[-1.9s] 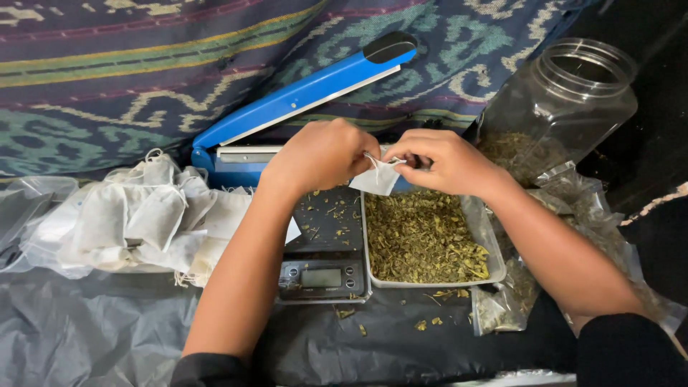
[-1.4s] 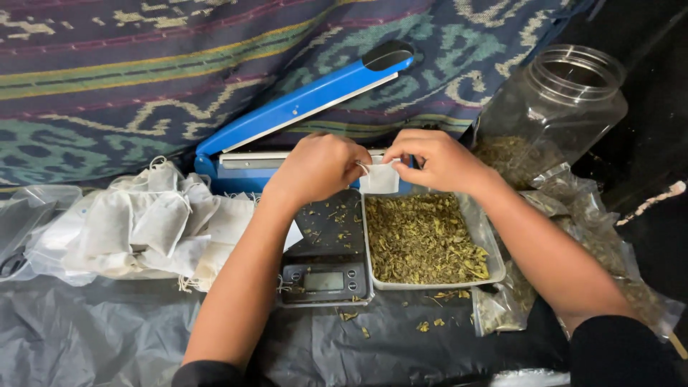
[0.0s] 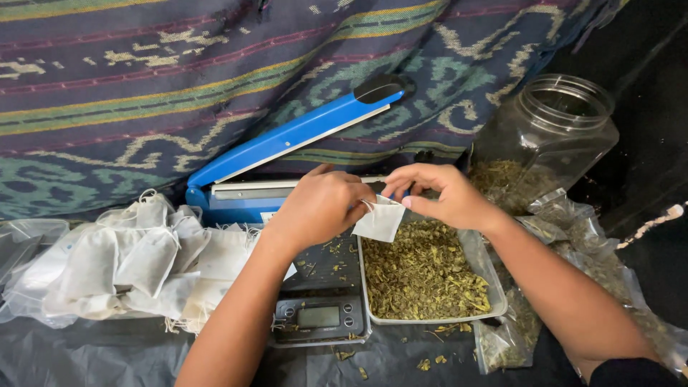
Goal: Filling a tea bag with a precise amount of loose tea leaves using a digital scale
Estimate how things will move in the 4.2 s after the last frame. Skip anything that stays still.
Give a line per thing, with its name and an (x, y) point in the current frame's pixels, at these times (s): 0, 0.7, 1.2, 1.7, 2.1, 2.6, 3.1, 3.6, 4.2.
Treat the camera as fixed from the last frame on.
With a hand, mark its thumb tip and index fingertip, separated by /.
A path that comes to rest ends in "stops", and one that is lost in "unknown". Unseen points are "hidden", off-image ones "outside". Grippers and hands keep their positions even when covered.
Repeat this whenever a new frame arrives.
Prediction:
left hand: (366, 208)/(370, 204) (365, 205)/(367, 210) (368, 208)/(369, 213) (368, 210)/(370, 214) (365, 208)/(365, 213) (359, 201)/(360, 206) (356, 196)/(360, 200) (363, 202)/(366, 206) (367, 207)/(367, 211)
right hand: (401, 201)/(385, 182) (399, 200)/(390, 199) (400, 196)/(394, 198) (395, 203)/(390, 204) (395, 218)/(389, 211) (402, 204)/(391, 191) (393, 281)/(378, 262) (406, 210)/(394, 205) (407, 196)/(392, 183)

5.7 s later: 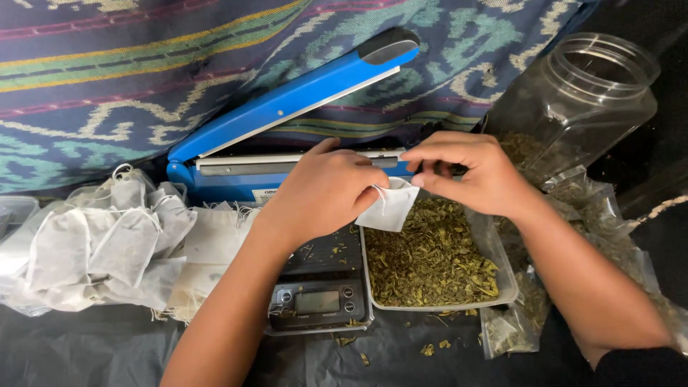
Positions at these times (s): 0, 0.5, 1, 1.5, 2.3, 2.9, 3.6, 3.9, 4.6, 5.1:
white drawstring tea bag: (388, 206) (378, 197) (388, 207) (383, 202) (378, 198) (379, 204) (381, 204) (375, 198) stops
left hand: (373, 187)/(376, 192) (363, 179)/(363, 185) (373, 188)/(375, 192) (369, 184)/(369, 191) (362, 180)/(364, 186) (366, 185)/(366, 193) (368, 185)/(370, 192) (360, 179)/(362, 185) stops
right hand: (413, 179)/(401, 160) (420, 231)/(415, 220) (421, 169)/(412, 156) (423, 183)/(407, 173) (443, 239)/(438, 229) (418, 200)/(419, 198) (416, 176)/(409, 162) (414, 191)/(405, 179) (392, 255)/(383, 227) (407, 214)/(397, 206)

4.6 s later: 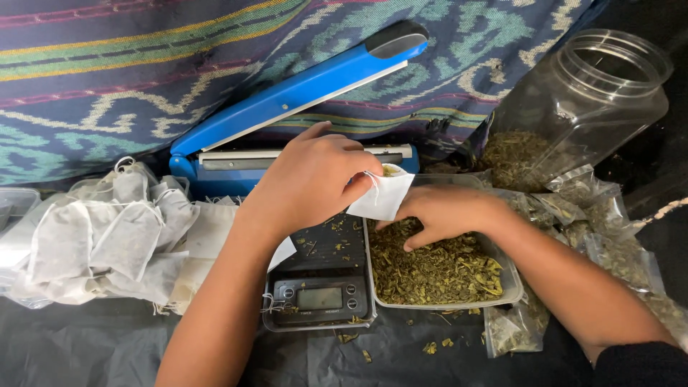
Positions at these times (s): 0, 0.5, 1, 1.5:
white drawstring tea bag: (381, 195) (382, 197) (391, 206) (384, 215)
left hand: (366, 175)/(368, 181) (370, 176)/(371, 184) (380, 187)/(381, 194) (380, 188)/(381, 198)
right hand: (397, 252)/(387, 224) (413, 211)/(402, 203) (412, 175)/(407, 158) (411, 204)/(407, 199)

